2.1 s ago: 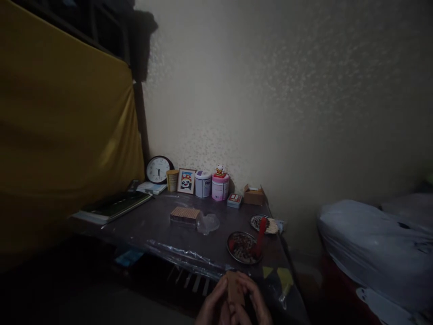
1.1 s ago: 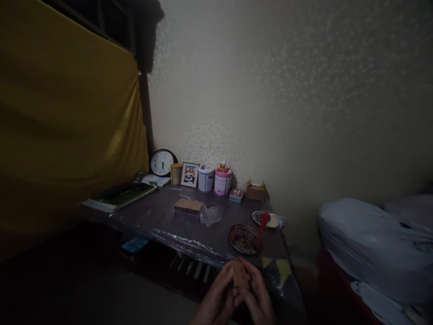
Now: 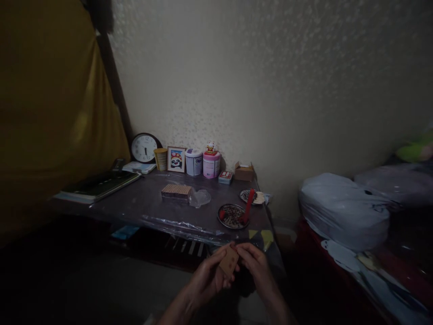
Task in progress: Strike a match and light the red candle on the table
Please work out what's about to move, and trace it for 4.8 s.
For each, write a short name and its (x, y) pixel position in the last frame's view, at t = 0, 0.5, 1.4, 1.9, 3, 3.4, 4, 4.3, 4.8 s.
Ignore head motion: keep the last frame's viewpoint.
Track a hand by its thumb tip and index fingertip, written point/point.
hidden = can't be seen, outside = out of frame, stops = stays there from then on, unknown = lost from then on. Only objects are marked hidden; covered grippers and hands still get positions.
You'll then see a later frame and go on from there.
small brown matchbox: (229, 262) (225, 262) (225, 266) (225, 268) (227, 268) (228, 268) (230, 271) (232, 274) (232, 275)
left hand: (225, 250)/(235, 245) (223, 250)/(231, 246) (223, 253)/(231, 251) (225, 256)/(235, 254) (227, 256)/(234, 251) (228, 258)/(234, 251) (227, 276)/(234, 254) (224, 288)/(235, 258) (226, 289)/(235, 259)
right hand: (239, 247)/(235, 252) (236, 250)/(234, 253) (234, 258)/(231, 261) (234, 260)/(232, 263) (237, 259)/(236, 264) (237, 260)/(236, 262) (239, 264)/(239, 266) stops

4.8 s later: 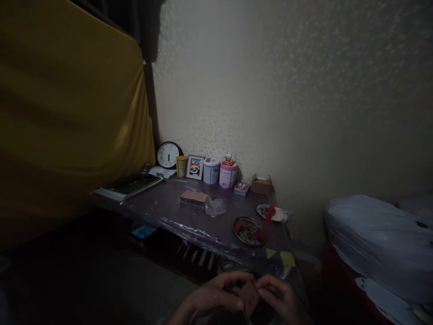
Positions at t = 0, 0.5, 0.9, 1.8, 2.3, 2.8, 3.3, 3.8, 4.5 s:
small brown matchbox: (248, 297) (248, 291) (244, 278) (243, 274) (242, 269) (244, 271) (245, 274) stops
wooden matchstick: hidden (260, 282) (256, 273) (263, 265) (268, 266) (264, 269) hidden hidden hidden
left hand: (242, 312)/(251, 279) (240, 304)/(248, 273) (239, 292)/(245, 261) (239, 285)/(243, 260) (238, 273)/(240, 261) (241, 275)/(241, 265) (241, 274)/(241, 265) (241, 276)/(242, 267) (242, 277)/(242, 268)
right hand: (258, 289)/(256, 291) (263, 280)/(264, 284) (262, 276)/(261, 276) (261, 275)/(261, 278) (263, 270)/(264, 262) (262, 268)/(262, 269) stops

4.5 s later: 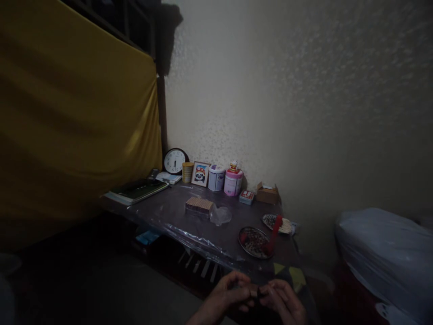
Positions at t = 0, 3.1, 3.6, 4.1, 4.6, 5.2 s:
small brown matchbox: (252, 292) (257, 298) (258, 297) (256, 292) (253, 287) (257, 279)
left hand: (248, 293)/(248, 284) (253, 305)/(253, 294) (255, 302)/(253, 294) (251, 296)/(251, 291) (248, 288)/(248, 286) (251, 280)/(252, 274)

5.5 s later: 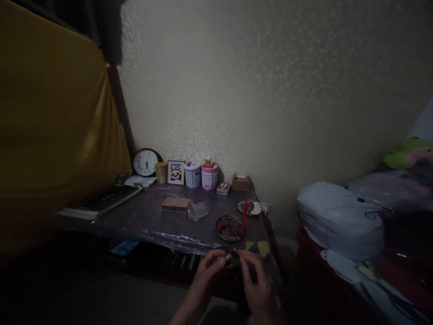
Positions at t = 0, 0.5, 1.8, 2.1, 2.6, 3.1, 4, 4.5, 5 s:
small brown matchbox: (229, 256) (230, 256) (211, 252) (209, 250) (210, 242) stops
wooden matchstick: (237, 253) (241, 258) (256, 240) (261, 235) (260, 222) (259, 213) (256, 204) (254, 202) (253, 201)
left hand: (223, 260)/(224, 255) (225, 259)/(224, 254) (209, 254)/(209, 254) (207, 250)/(209, 251) (209, 243)/(208, 242) stops
right hand: (244, 261)/(239, 259) (248, 264)/(243, 260) (263, 243)/(260, 244) (265, 237)/(264, 237) (267, 226)/(266, 226) (267, 217)/(267, 216) (263, 207)/(261, 208) (260, 204)/(259, 205) (259, 205)/(258, 205)

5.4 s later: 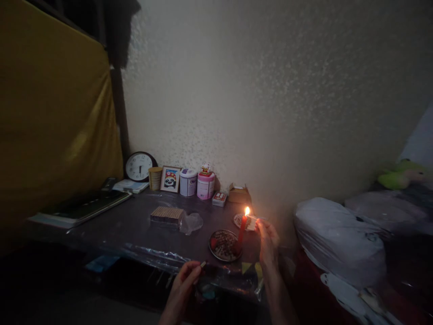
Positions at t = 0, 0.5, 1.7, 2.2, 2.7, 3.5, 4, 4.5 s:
small brown matchbox: (202, 265) (203, 265) (203, 265) (202, 266) (205, 267) (206, 268) (208, 271) (209, 273)
wooden matchstick: (252, 217) (256, 218) (252, 216) (276, 212) (391, 252) (285, 240) (264, 230) (257, 226)
left hand: (199, 267)/(199, 267) (199, 267)/(201, 266) (199, 266)/(201, 267) (199, 267)/(201, 269) (203, 270)/(203, 271) (201, 271)/(202, 271) (204, 271)/(205, 274) (203, 274)/(205, 277)
right hand: (259, 222)/(258, 223) (263, 223)/(260, 224) (258, 220)/(258, 220) (287, 219)/(287, 220) (343, 241)/(329, 241) (289, 245)/(290, 245) (266, 231)/(268, 234) (258, 225)/(259, 224)

